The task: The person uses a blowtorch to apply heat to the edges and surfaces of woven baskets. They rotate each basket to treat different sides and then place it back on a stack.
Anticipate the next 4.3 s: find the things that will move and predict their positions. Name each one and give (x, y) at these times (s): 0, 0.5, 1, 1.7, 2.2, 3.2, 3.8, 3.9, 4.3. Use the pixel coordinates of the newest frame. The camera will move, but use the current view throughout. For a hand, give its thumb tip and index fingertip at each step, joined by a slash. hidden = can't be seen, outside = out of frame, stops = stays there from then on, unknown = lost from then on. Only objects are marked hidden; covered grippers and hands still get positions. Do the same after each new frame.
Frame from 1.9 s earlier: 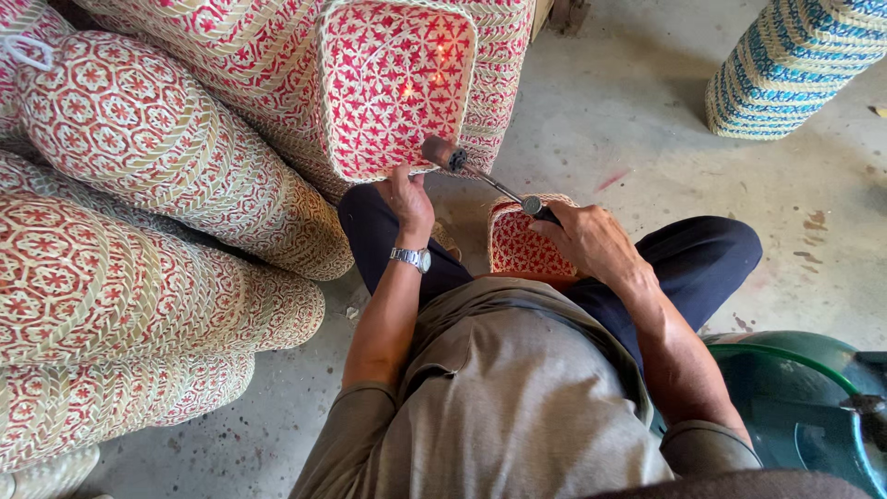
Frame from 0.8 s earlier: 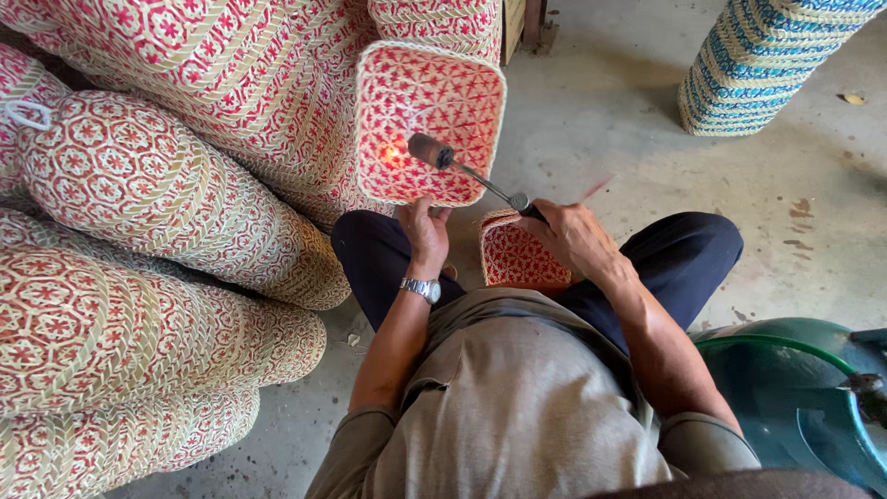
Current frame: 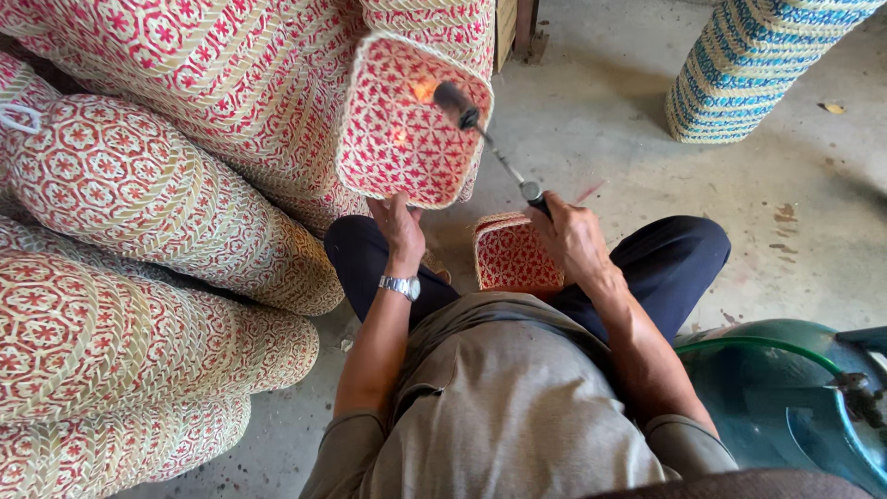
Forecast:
gas blowtorch with green hose: (510, 165) (518, 145) (540, 149) (484, 168) (545, 124) (571, 129) (490, 179) (490, 189) (477, 167)
red patterned square woven basket: (413, 122) (409, 117) (421, 126) (446, 130) (443, 124) (470, 170) (402, 119) (388, 115) (408, 123)
left hand: (405, 193)/(378, 179) (396, 187)/(366, 170) (394, 185)/(367, 165) (412, 186)/(399, 166) (437, 190)/(428, 177) (418, 203)/(427, 190) (386, 191)/(365, 179) (377, 187)/(354, 177) (395, 195)/(370, 185)
right hand: (529, 216)/(540, 213) (538, 192)/(553, 193) (557, 195)/(572, 203) (509, 205)/(523, 207) (537, 181)/(560, 189) (576, 175)/(585, 180) (515, 214)/(531, 213) (520, 219)/(532, 215) (505, 200)/(520, 208)

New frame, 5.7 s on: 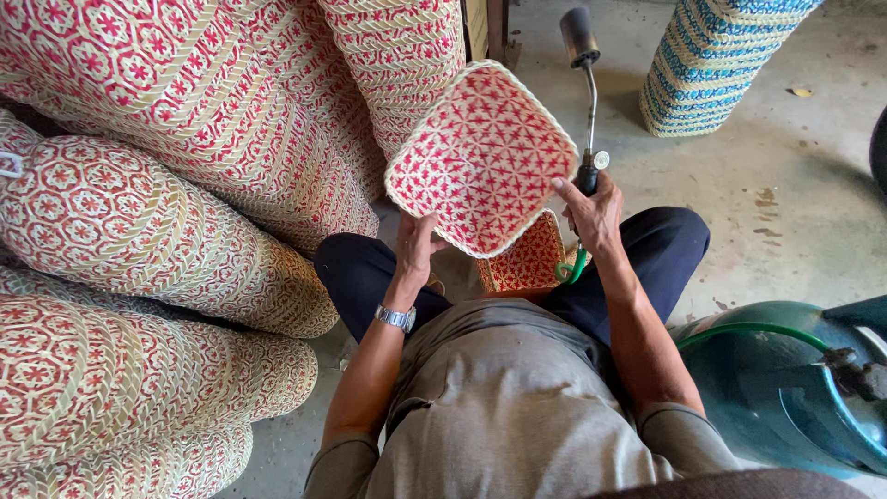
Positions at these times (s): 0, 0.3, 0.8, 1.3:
gas blowtorch with green hose: (590, 133) (630, 130) (627, 133) (618, 120)
red patterned square woven basket: (481, 158) (523, 176) (533, 180) outside
left hand: (432, 213)/(424, 189) (487, 260)/(437, 205) (489, 240)/(498, 231) outside
right hand: (559, 177)/(573, 185) (589, 173)/(593, 180) (601, 178)/(602, 184) (606, 153)/(600, 171)

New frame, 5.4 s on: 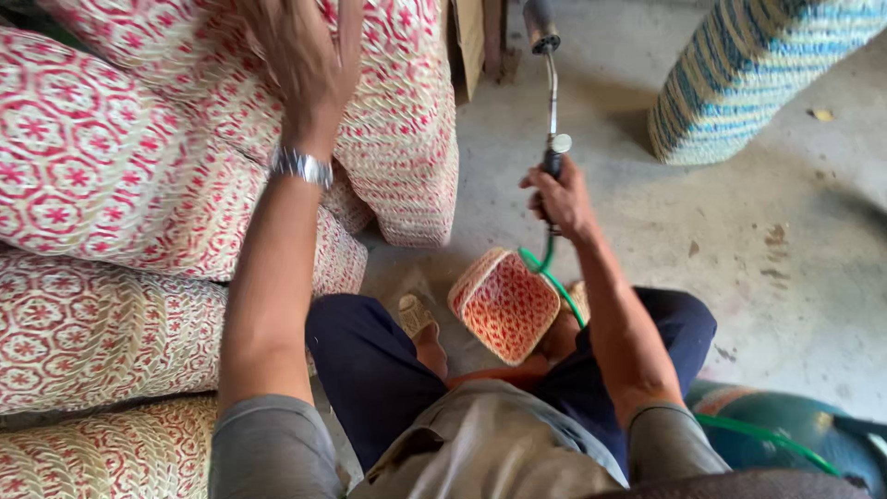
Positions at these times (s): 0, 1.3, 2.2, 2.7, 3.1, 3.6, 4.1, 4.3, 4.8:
gas blowtorch with green hose: (553, 116) (681, 215) (597, 229) (469, 310) (509, 291) (534, 290) (515, 306) (514, 308) (473, 287)
red patterned square woven basket: (506, 306) (528, 276) (444, 230) (432, 241) (422, 255) (395, 254) (380, 248) (385, 251) (410, 229)
right hand: (534, 173)/(539, 172) (652, 256)/(655, 266) (579, 288)/(586, 297) (503, 347)/(518, 337) (520, 337)/(543, 335) (549, 335)/(562, 347) (546, 350)/(559, 368) (543, 351)/(558, 371) (503, 325)/(520, 325)

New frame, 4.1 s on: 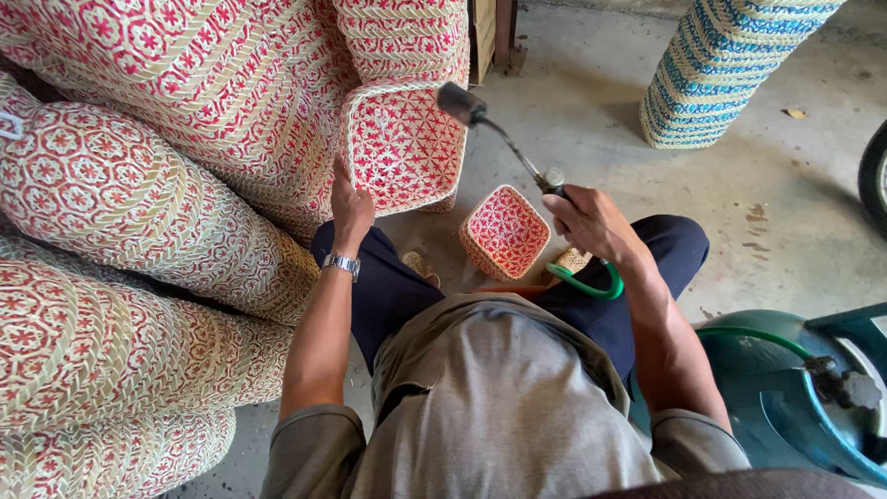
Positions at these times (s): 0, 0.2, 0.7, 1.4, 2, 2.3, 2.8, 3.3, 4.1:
gas blowtorch with green hose: (524, 161) (523, 159) (486, 166) (581, 128) (574, 112) (488, 186) (459, 181) (472, 159) (466, 187)
red patterned square woven basket: (403, 147) (409, 148) (431, 134) (474, 152) (498, 204) (447, 166) (433, 163) (422, 154) (371, 132)
left hand: (358, 194)/(335, 154) (363, 197)/(341, 155) (410, 194)/(401, 174) (463, 223)/(465, 216) (440, 211)/(446, 209) (410, 210)/(420, 202) (405, 207)/(400, 197) (402, 209)/(391, 196) (370, 194)/(353, 188)
right hand: (550, 196)/(561, 221) (547, 196)/(560, 222) (511, 198)/(525, 208) (540, 172)/(558, 182) (565, 162)/(586, 170) (525, 212)/(534, 213) (490, 215)/(495, 206) (491, 198)/(506, 201) (497, 222)/(505, 220)

